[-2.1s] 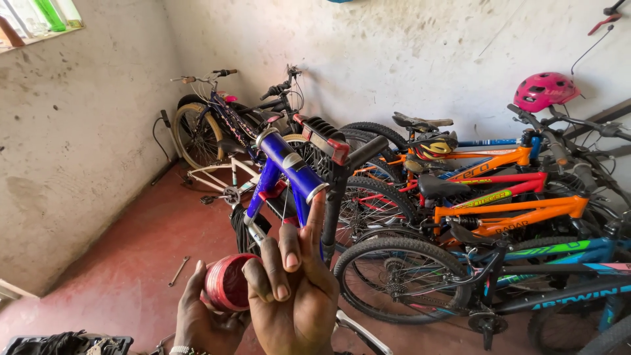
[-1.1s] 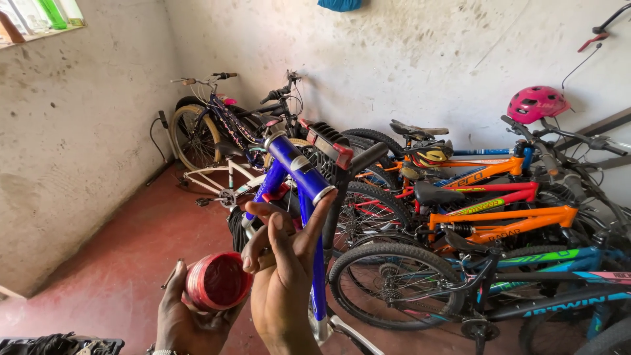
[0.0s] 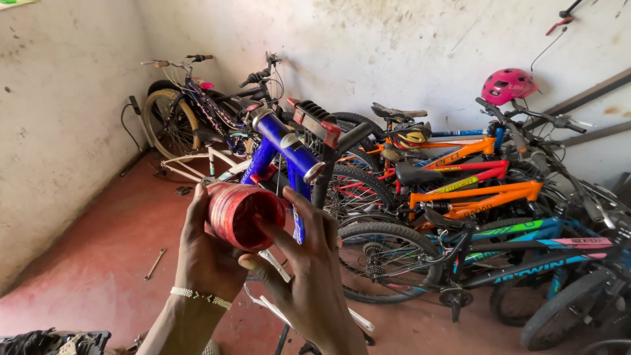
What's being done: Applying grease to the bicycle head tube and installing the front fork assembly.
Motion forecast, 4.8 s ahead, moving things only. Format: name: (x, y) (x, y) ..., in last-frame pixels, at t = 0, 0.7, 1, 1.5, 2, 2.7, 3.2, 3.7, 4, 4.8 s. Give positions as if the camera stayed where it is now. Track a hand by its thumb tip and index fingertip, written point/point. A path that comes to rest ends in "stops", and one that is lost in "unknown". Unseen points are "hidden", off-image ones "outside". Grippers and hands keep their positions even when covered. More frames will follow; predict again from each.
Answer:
red grease jar: (245, 217) (240, 226) (229, 233) (221, 238) (220, 241) (219, 246) (219, 246) (218, 247) (218, 251) (215, 258)
left hand: (197, 188)/(230, 191) (197, 201)/(217, 202) (184, 210)/(206, 211) (175, 216)/(195, 218) (175, 220)/(191, 220) (174, 225)/(190, 227) (175, 227)/(196, 231) (174, 228)/(191, 231) (175, 234)/(201, 239) (171, 242)/(194, 243)
right hand: (241, 258)/(255, 224) (315, 208)/(317, 187) (333, 195)/(326, 179) (332, 198)/(319, 186) (324, 208)/(314, 198) (317, 215)/(313, 201) (312, 212)/(311, 176) (305, 214)/(313, 171) (303, 219)/(312, 169) (283, 201)/(325, 156)

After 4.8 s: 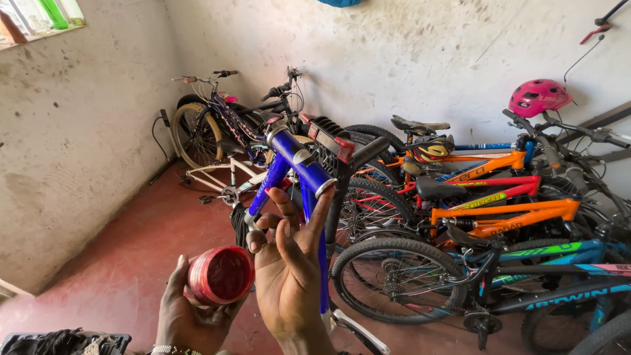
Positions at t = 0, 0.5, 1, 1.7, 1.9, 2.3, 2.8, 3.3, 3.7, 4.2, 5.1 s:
red grease jar: (220, 276) (220, 280) (221, 282) (217, 288) (218, 287) (221, 287) (221, 291) (224, 287) (225, 287) (221, 292) (216, 299)
left hand: (178, 259)/(200, 260) (179, 263)/(202, 265) (177, 264)/(211, 268) (177, 273)/(205, 273) (177, 273)/(207, 274) (180, 272)/(208, 276) (181, 275)/(212, 276) (186, 270)/(211, 271) (187, 271)/(211, 273) (182, 275)/(208, 276) (177, 284)/(208, 285)
right hand: (284, 227)/(329, 179) (293, 230)/(328, 177) (280, 229)/(328, 189) (289, 211)/(343, 182) (309, 201)/(356, 170) (377, 216)/(336, 216) (383, 190)/(337, 192) (333, 231)/(334, 203) (329, 224)/(333, 200) (339, 219)/(341, 200) (345, 198)/(374, 183)

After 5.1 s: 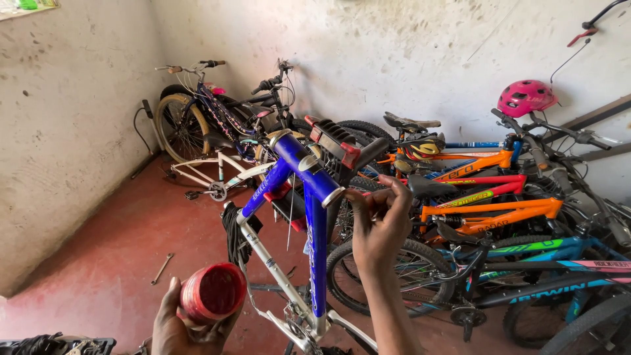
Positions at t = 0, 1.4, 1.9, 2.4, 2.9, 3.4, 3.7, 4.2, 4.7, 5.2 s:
red grease jar: (212, 294) (211, 290) (157, 337) outside outside outside outside outside stops
left hand: (172, 279)/(204, 280) (159, 279)/(183, 275) (86, 325)/(112, 319) outside outside outside outside outside outside (83, 332)/(102, 322)
right hand: (349, 194)/(379, 179) (246, 311)/(260, 271) outside/(132, 283) outside/(146, 344) outside outside outside outside (58, 342)/(58, 339) (105, 302)/(106, 304)

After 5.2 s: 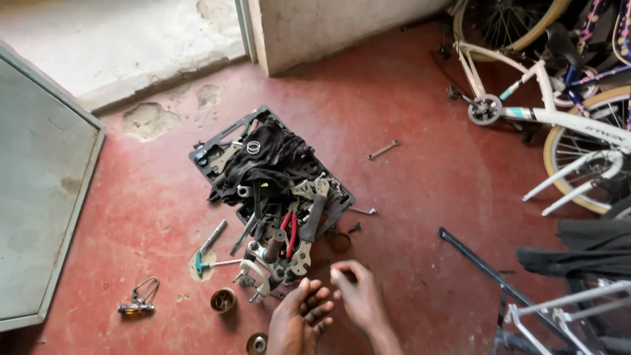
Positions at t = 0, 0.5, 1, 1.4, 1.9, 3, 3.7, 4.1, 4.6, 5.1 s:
red grease jar: (279, 308) (279, 308) (279, 308) (279, 308) (279, 308) hidden (267, 309) (302, 313) outside outside
metal bearing ring: (254, 146) (254, 146) (254, 146) (276, 218) (297, 180) hidden hidden hidden hidden outside
metal bearing ring: (252, 150) (252, 150) (252, 150) (275, 222) hidden hidden hidden hidden hidden hidden
black rag: (264, 163) (264, 163) (264, 163) (308, 209) (299, 177) (294, 164) stops
left hand: (298, 283)/(315, 285) (331, 258)/(346, 256) (299, 254)/(309, 254) (270, 228)/(254, 223) (298, 174)/(288, 178) (315, 295)/(323, 306) (257, 303)/(263, 308) (275, 318)/(281, 324) outside unknown
right hand: (335, 275)/(331, 272) (374, 251)/(370, 255) (320, 237)/(318, 241) (275, 223)/(270, 213) (292, 187)/(288, 188) (312, 350)/(317, 330) (264, 334)/(270, 302) (289, 354)/(310, 321) outside unknown

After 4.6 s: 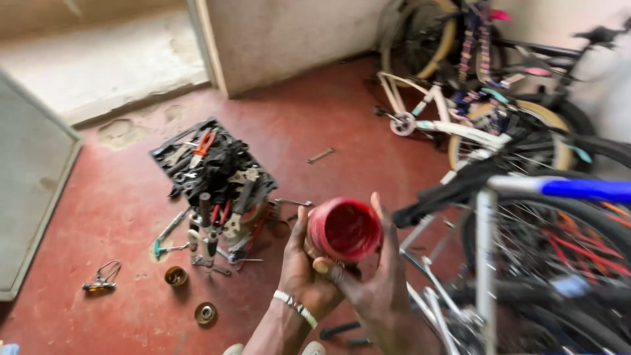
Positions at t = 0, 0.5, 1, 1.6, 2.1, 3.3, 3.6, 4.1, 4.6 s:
left hand: (301, 210)/(330, 215) outside outside outside outside outside outside outside outside
right hand: (321, 268)/(375, 204) outside outside outside unknown

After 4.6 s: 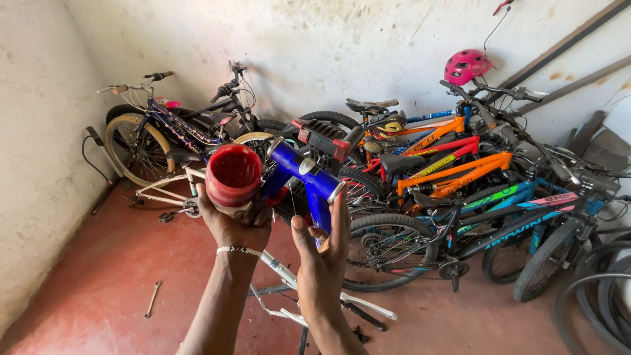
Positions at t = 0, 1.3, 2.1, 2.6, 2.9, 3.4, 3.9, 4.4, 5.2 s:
red grease jar: (234, 179) (227, 194) (234, 219) (238, 224) (236, 224) (241, 226) (238, 228) stops
left hand: (195, 184)/(240, 181) (194, 200)/(239, 198) (196, 226)/(242, 224) (200, 230)/(245, 229) (204, 234)/(246, 222) (209, 234)/(248, 220) (206, 235)/(241, 222) (200, 236)/(240, 237) (194, 238)/(243, 237)
right hand: (298, 223)/(338, 187) (336, 219)/(338, 197) (310, 221)/(319, 182) (299, 221)/(318, 183) (312, 216)/(322, 182) (328, 219)/(320, 189) (375, 173)/(335, 180) (377, 189)/(337, 183) (317, 224)/(334, 184)

